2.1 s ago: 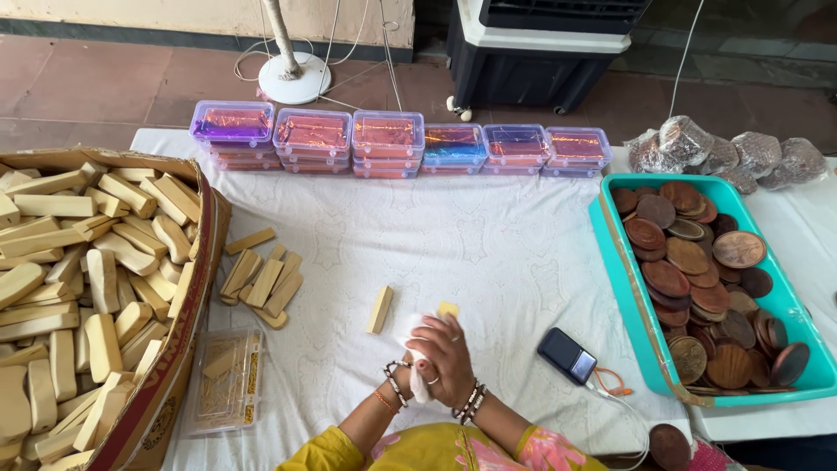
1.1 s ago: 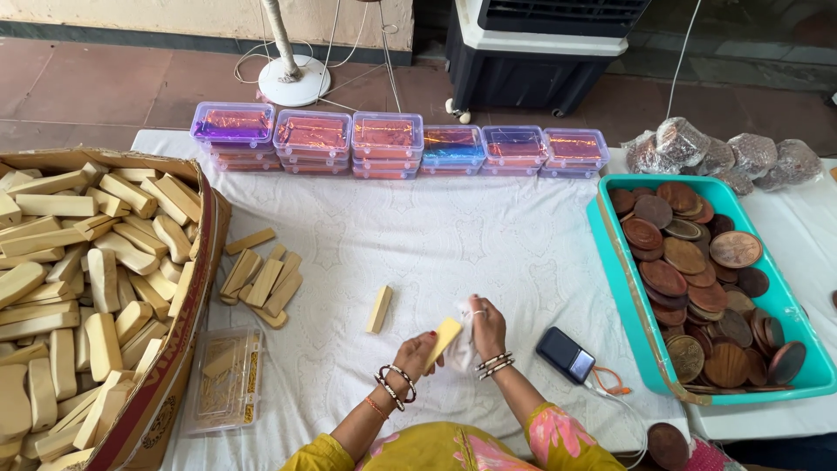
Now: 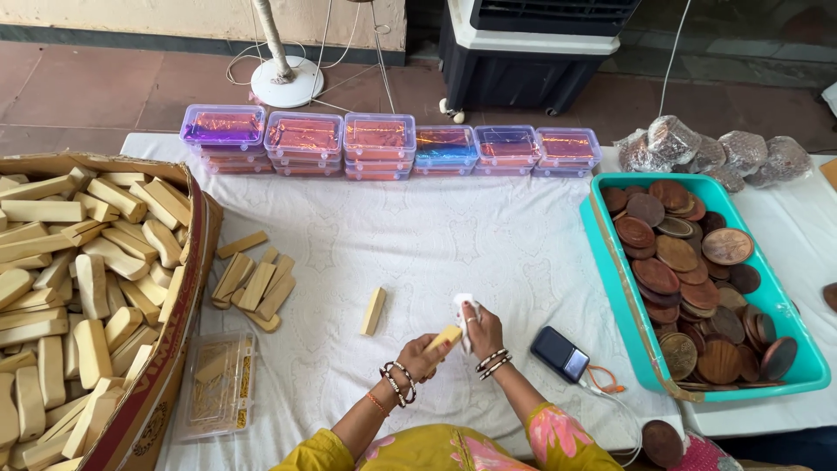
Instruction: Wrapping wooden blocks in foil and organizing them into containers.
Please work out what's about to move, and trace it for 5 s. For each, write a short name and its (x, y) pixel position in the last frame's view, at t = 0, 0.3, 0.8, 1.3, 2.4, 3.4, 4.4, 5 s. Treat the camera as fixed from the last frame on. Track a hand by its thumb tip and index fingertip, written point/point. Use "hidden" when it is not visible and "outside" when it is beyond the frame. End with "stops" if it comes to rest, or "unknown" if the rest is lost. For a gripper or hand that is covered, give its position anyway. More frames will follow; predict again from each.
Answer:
pale wooden block: (442, 340) (430, 336) (442, 346) (445, 337) (444, 317) (431, 334) (449, 334) (434, 346)
white wiping cloth: (466, 318) (452, 334) (467, 310) (453, 316) (443, 346) (460, 317) (463, 324) (453, 309)
left hand: (444, 341)/(449, 342) (429, 333)/(433, 334) (439, 336)/(445, 356) (448, 343)/(436, 323) (431, 354)/(429, 329) (421, 338)/(418, 330) (439, 350)/(439, 325) (425, 344)/(434, 339)
right hand: (466, 304)/(460, 315) (451, 323)/(454, 313) (471, 293)/(466, 299) (475, 292)/(453, 298) (435, 329)/(431, 323) (456, 313)/(463, 310) (488, 295)/(461, 302) (450, 310)/(446, 311)

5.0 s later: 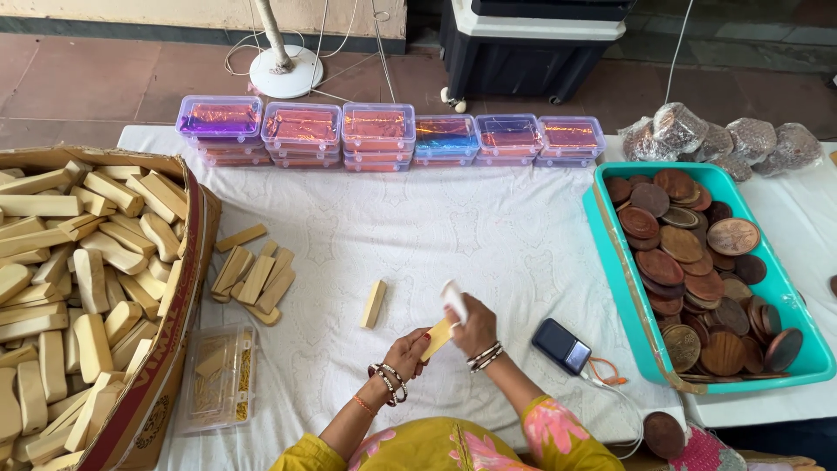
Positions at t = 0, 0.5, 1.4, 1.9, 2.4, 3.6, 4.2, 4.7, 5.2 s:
pale wooden block: (435, 339) (439, 330) (432, 325) (441, 327) (439, 338) (436, 311) (423, 325) (432, 316) (421, 289)
white wiping cloth: (454, 302) (457, 339) (469, 298) (467, 293) (471, 287) (448, 337) (444, 298) (483, 295) (474, 354)
left hand: (426, 337)/(435, 332) (438, 342)/(430, 316) (426, 329)/(437, 328) (439, 343)/(436, 321) (432, 337)/(441, 330) (433, 322)/(435, 308) (424, 331)/(424, 326) (431, 327)/(431, 319) (376, 322)/(367, 298)
right hand: (451, 304)/(448, 304) (464, 302)/(450, 310) (467, 288)/(458, 300) (483, 275)/(461, 283) (472, 286)/(483, 279) (466, 301)/(438, 314) (438, 304)/(434, 303) (475, 304)/(491, 290) (466, 372)/(463, 353)

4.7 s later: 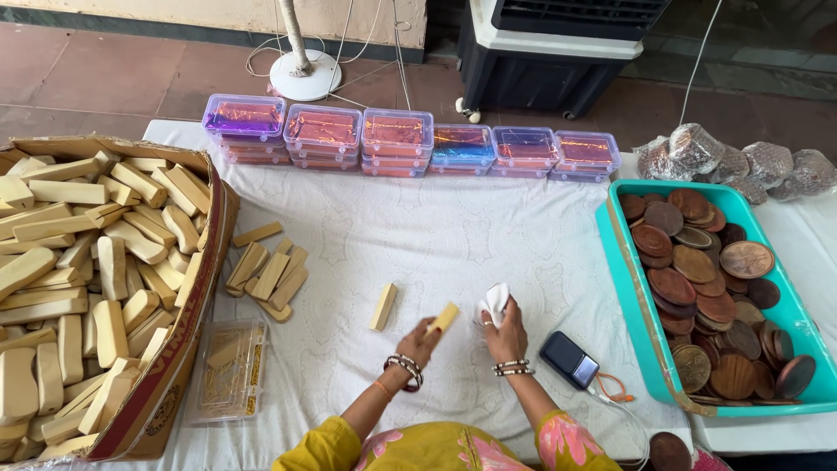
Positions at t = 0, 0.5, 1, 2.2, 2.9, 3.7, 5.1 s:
pale wooden block: (442, 321) (432, 295) stops
pale wooden block: (383, 306) (389, 299) (461, 316) (437, 350) (440, 338) (436, 346) (422, 344)
white wiping cloth: (493, 304) (482, 361) (420, 342) (440, 335) (453, 353) (468, 328) (440, 342)
left hand: (440, 332)/(439, 324) (384, 325)/(377, 301) (446, 344)/(450, 342) (440, 344)/(440, 346) (441, 367)/(433, 348) (420, 344)/(421, 344) (436, 344)/(428, 340)
right hand: (484, 311)/(501, 299) (473, 379)/(470, 360) (430, 336)/(431, 327) (427, 344)/(436, 325) (434, 349)/(435, 337) (456, 345)/(468, 329) (435, 374)/(441, 349)

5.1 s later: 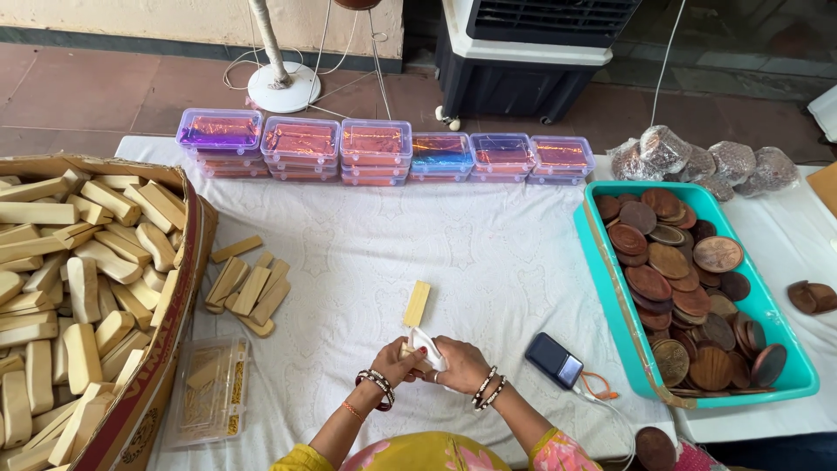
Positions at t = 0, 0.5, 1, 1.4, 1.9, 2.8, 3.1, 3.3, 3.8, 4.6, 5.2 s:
pale wooden block: (411, 351) (416, 347) (437, 356) (439, 341) (425, 370) (435, 346) (430, 327) (425, 336) (410, 348) (418, 330) (420, 333)
white wiping cloth: (429, 348) (454, 315) (453, 334) (449, 347) (427, 354) (453, 323) (444, 349) (444, 341) (452, 337) (469, 319) (464, 335)
left hand: (425, 350)/(417, 347) (399, 342)/(405, 345) (425, 352)/(430, 353) (439, 356)/(429, 343) (423, 362)/(421, 351) (428, 346)/(432, 357) (429, 367)/(422, 345) (420, 346)/(415, 332) (397, 340)/(399, 335) (404, 330)/(406, 323) (404, 336)/(409, 326)
right hand: (424, 380)/(430, 355) (441, 330)/(458, 316) (451, 327)/(454, 332) (469, 315)/(446, 331) (432, 338)/(432, 336) (445, 323)/(449, 322) (434, 330)/(430, 337) (428, 348)/(435, 338) (442, 355)/(456, 339) (463, 310)/(467, 317) (468, 308)/(454, 325)

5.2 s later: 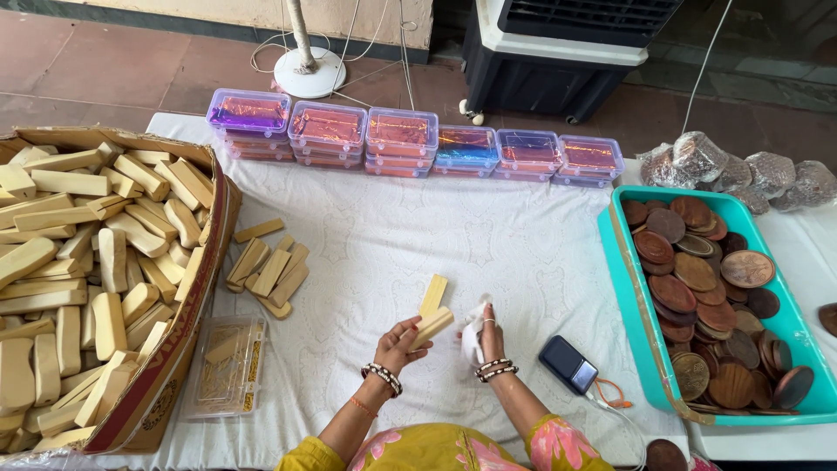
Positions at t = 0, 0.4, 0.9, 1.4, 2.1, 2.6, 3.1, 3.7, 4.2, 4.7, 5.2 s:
pale wooden block: (430, 327) (441, 341) (429, 340) (439, 328) (436, 359) (449, 328) (427, 348) (435, 346) (429, 345) (413, 304) (429, 283)
white wiping cloth: (475, 332) (462, 336) (439, 330) (447, 351) (451, 337) (458, 350) (449, 341) (446, 334) (440, 332) (479, 346) (477, 343)
left hand: (414, 329)/(420, 319) (445, 352)/(440, 332) (432, 334)/(441, 337) (439, 341)/(435, 325) (431, 347)/(442, 348) (444, 371)/(439, 337) (422, 342)/(422, 337) (436, 336)/(440, 338) (433, 340)/(434, 331) (408, 315)/(405, 303) (433, 303)/(416, 284)
right hand: (481, 306)/(465, 321) (479, 295)/(464, 307) (432, 334)/(436, 317) (463, 310)/(446, 331) (445, 339)/(447, 336) (440, 334)/(440, 340) (441, 364)/(451, 340) (433, 335)/(443, 323) (445, 325)/(444, 318) (473, 335)/(480, 335) (470, 334)/(479, 335)

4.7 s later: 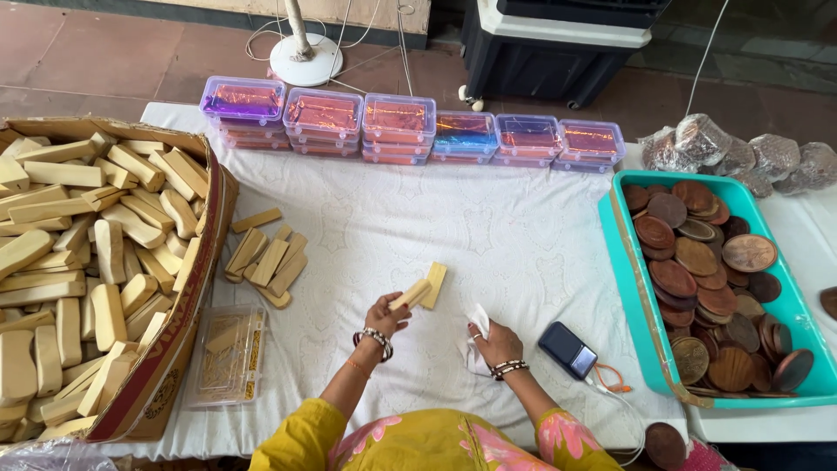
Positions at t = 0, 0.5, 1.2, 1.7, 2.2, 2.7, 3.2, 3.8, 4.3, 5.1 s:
pale wooden block: (433, 284) (433, 284) (430, 286) (413, 319) (418, 331) (420, 330) (420, 342) (415, 347) (423, 346) (433, 334)
pale wooden block: (411, 296) (426, 274) (424, 276) (409, 306) (414, 322) (416, 322) (420, 335) (414, 339) (424, 338) (433, 326)
white wiping cloth: (477, 335) (476, 332) (476, 335) (488, 327) (571, 292) (494, 311) (504, 318) stops
left hand: (405, 307)/(402, 295) (430, 293)/(413, 275) (417, 300)/(413, 279) (400, 331)/(398, 308) (401, 340)/(406, 319) (405, 341)/(408, 321) (412, 348)/(418, 330) (418, 356)/(415, 334) (420, 353)/(420, 321) (423, 341)/(421, 315)
right hand: (471, 325)/(478, 324) (468, 324)/(478, 324) (468, 324)/(479, 326) (490, 305)/(495, 311) (584, 258)/(602, 264) (487, 313)/(519, 284) (433, 346)/(428, 324) (433, 346)/(425, 331) (437, 350)/(430, 324) (498, 347)/(496, 318)

